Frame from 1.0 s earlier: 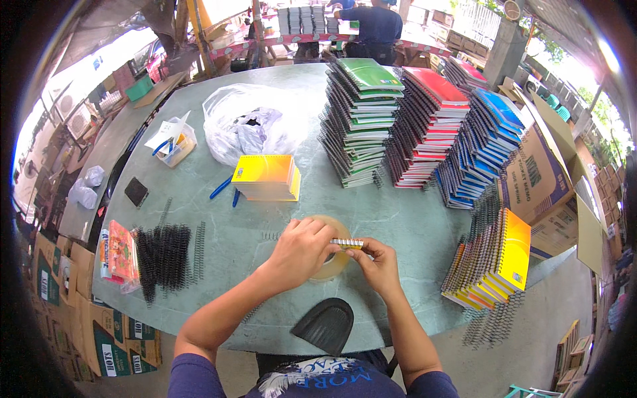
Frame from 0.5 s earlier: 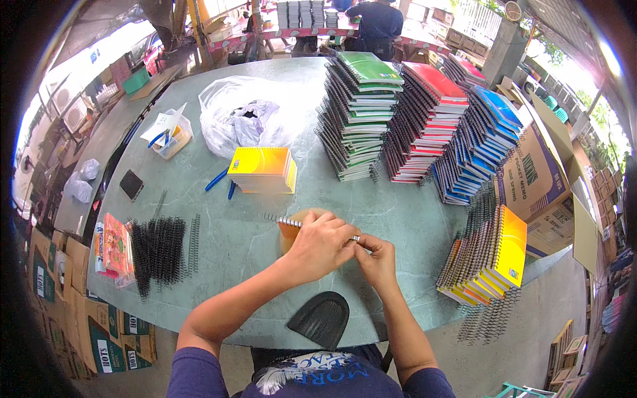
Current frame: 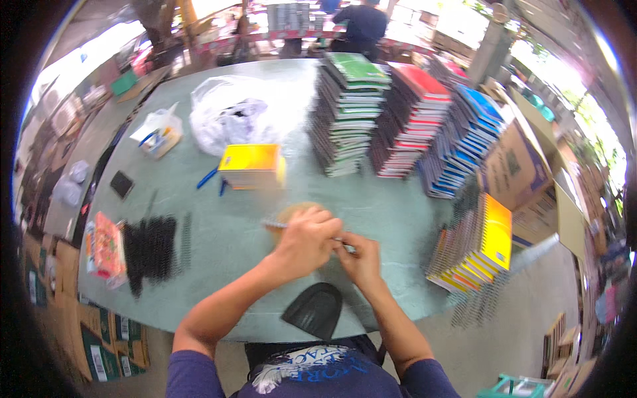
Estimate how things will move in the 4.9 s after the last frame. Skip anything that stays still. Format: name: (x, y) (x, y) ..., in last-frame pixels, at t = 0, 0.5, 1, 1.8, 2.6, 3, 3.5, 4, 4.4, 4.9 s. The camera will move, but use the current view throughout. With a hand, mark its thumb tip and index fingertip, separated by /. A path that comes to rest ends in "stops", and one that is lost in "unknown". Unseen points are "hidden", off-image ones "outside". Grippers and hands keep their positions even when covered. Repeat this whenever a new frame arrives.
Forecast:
yellow spiral notebook: (309, 236) (428, 221) (496, 225) stops
yellow notebook: (250, 157) (250, 157) (250, 157) (293, 182) (309, 226) (308, 230) (300, 238) (304, 231) (313, 235) (316, 238)
black rubber pad: (315, 310) (315, 310) (315, 310) (315, 310) (315, 310) (315, 310) (315, 310) (320, 312) (267, 238) (291, 232)
black spiral coil: (244, 295) (244, 295) (244, 295) (244, 295) hidden hidden (231, 238) (246, 219) hidden hidden
left hand: (329, 241)/(336, 230) (351, 266)/(360, 236) (314, 248)/(318, 227) (266, 206)/(268, 195) (270, 230)/(268, 222) (269, 225)/(264, 223) (264, 240)/(257, 228) (320, 301)/(319, 284) (263, 236)/(266, 218) (290, 238)/(293, 222)
right hand: (330, 243)/(330, 233) (443, 222)/(446, 198) (508, 228)/(508, 215) (369, 228)/(371, 211) (290, 223)/(287, 216) (292, 229)/(286, 225) (280, 233)/(279, 221) (325, 229)/(324, 218) (325, 238)/(320, 228) (322, 245)/(317, 234)

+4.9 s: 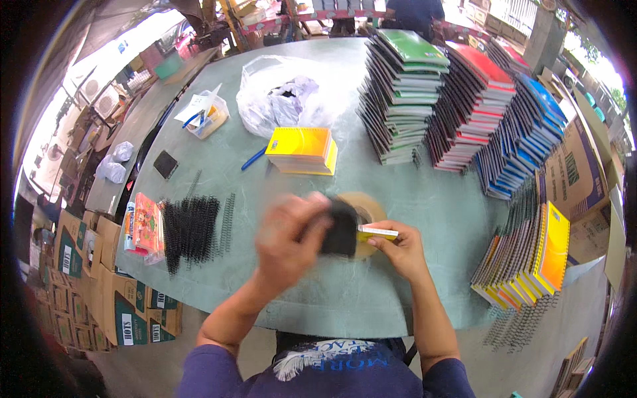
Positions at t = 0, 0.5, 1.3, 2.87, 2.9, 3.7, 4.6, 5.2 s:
yellow notebook: (362, 234) (374, 237) (350, 231) (555, 245) stops
yellow notebook: (299, 141) (299, 141) (299, 141) (303, 139) (299, 140) (355, 220) (349, 221) (351, 226)
black rubber pad: (334, 228) (350, 227) (344, 302) stops
black spiral coil: hidden hidden (342, 225) (540, 240) stops
black spiral coil: (228, 223) (228, 223) (228, 223) (228, 223) (228, 223) (242, 212) (292, 216) (288, 223)
left hand: (333, 233)/(338, 218) (349, 234)/(354, 215) (371, 242)/(372, 224) (297, 156)/(295, 146) (294, 158)/(292, 148) (245, 211)/(238, 211) (304, 216)/(299, 210) (292, 224)/(287, 217)
right hand: (368, 241)/(364, 228) (363, 246)/(356, 229) (374, 243)/(372, 230) (542, 305)/(555, 286) (536, 307)/(547, 289) (344, 224)/(343, 217) (331, 221)/(325, 211) (313, 223)/(318, 212)

